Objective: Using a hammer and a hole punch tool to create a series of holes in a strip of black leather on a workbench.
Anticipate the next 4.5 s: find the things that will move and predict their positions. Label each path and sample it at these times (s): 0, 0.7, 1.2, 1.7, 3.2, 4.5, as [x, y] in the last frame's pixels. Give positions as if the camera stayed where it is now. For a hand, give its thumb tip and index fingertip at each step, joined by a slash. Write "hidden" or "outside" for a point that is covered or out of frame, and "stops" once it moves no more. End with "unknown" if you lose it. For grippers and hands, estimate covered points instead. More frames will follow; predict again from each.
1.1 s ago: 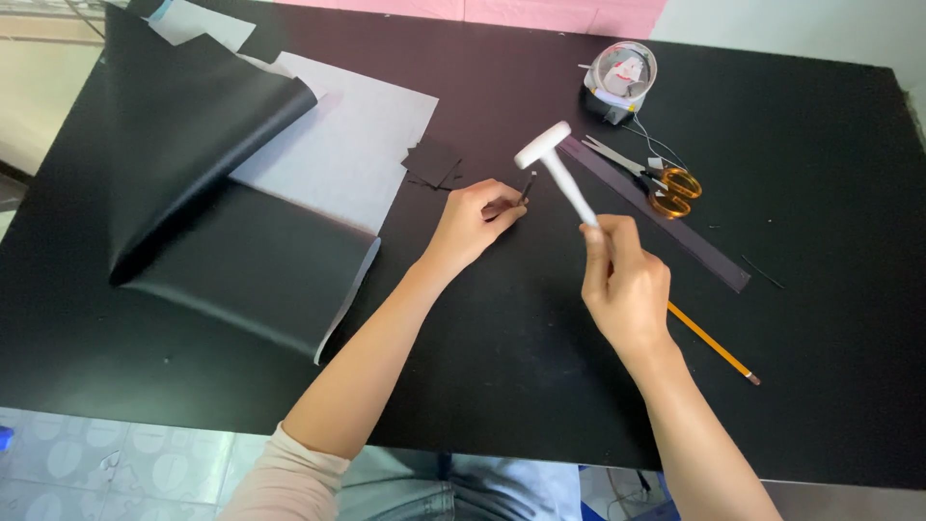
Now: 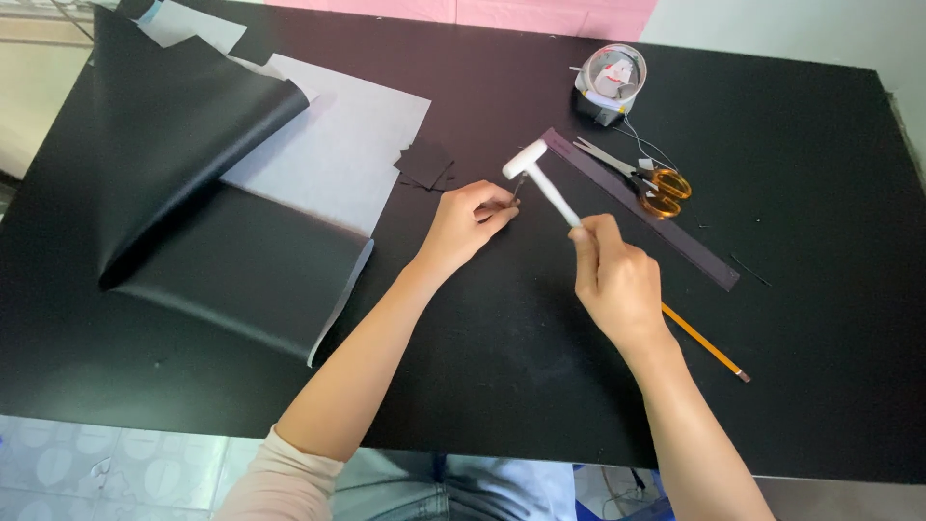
small white hammer: [543, 182] [557, 172] [542, 189] [569, 171] [537, 187] [537, 187]
thin metal hole punch: [517, 191] [519, 189] [514, 194] [520, 190] [544, 205] [535, 203]
left hand: [514, 209]/[517, 200] [515, 211]/[518, 201] [515, 209]/[518, 200] [517, 210]/[519, 201] [509, 222]/[517, 221] [511, 223]/[518, 221]
right hand: [578, 235]/[575, 242] [590, 229]/[583, 235] [580, 233]/[578, 242] [587, 222]/[590, 230] [538, 194]/[530, 217] [517, 202]/[529, 218]

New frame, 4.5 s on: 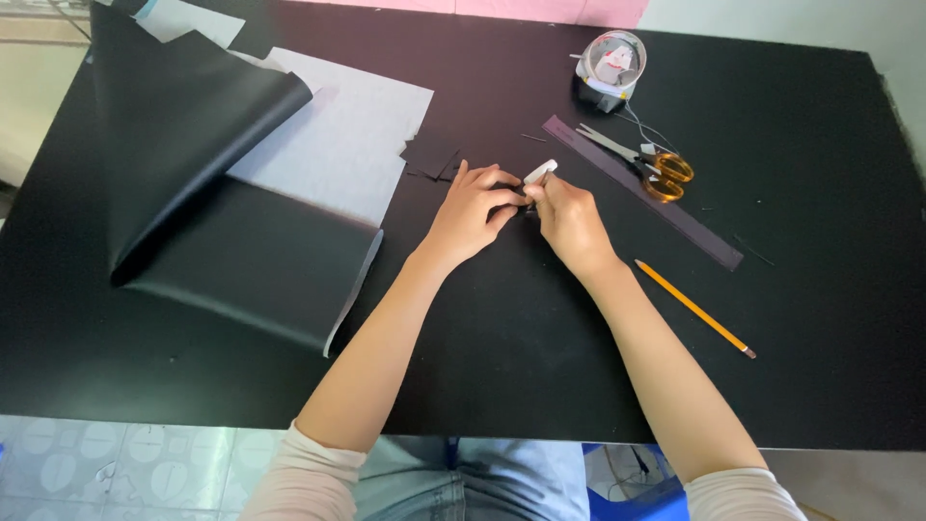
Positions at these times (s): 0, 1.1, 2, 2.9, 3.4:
small white hammer: [543, 172] [543, 172] [543, 172] [568, 186] [575, 150]
left hand: [517, 210]/[524, 207] [550, 193]/[552, 181] [546, 195]/[548, 184] [543, 202]/[546, 190] [533, 201]/[536, 187]
right hand: [524, 188]/[536, 204] [528, 194]/[533, 203] [539, 205]/[546, 205] [582, 207]/[596, 205] [596, 182]/[602, 179]

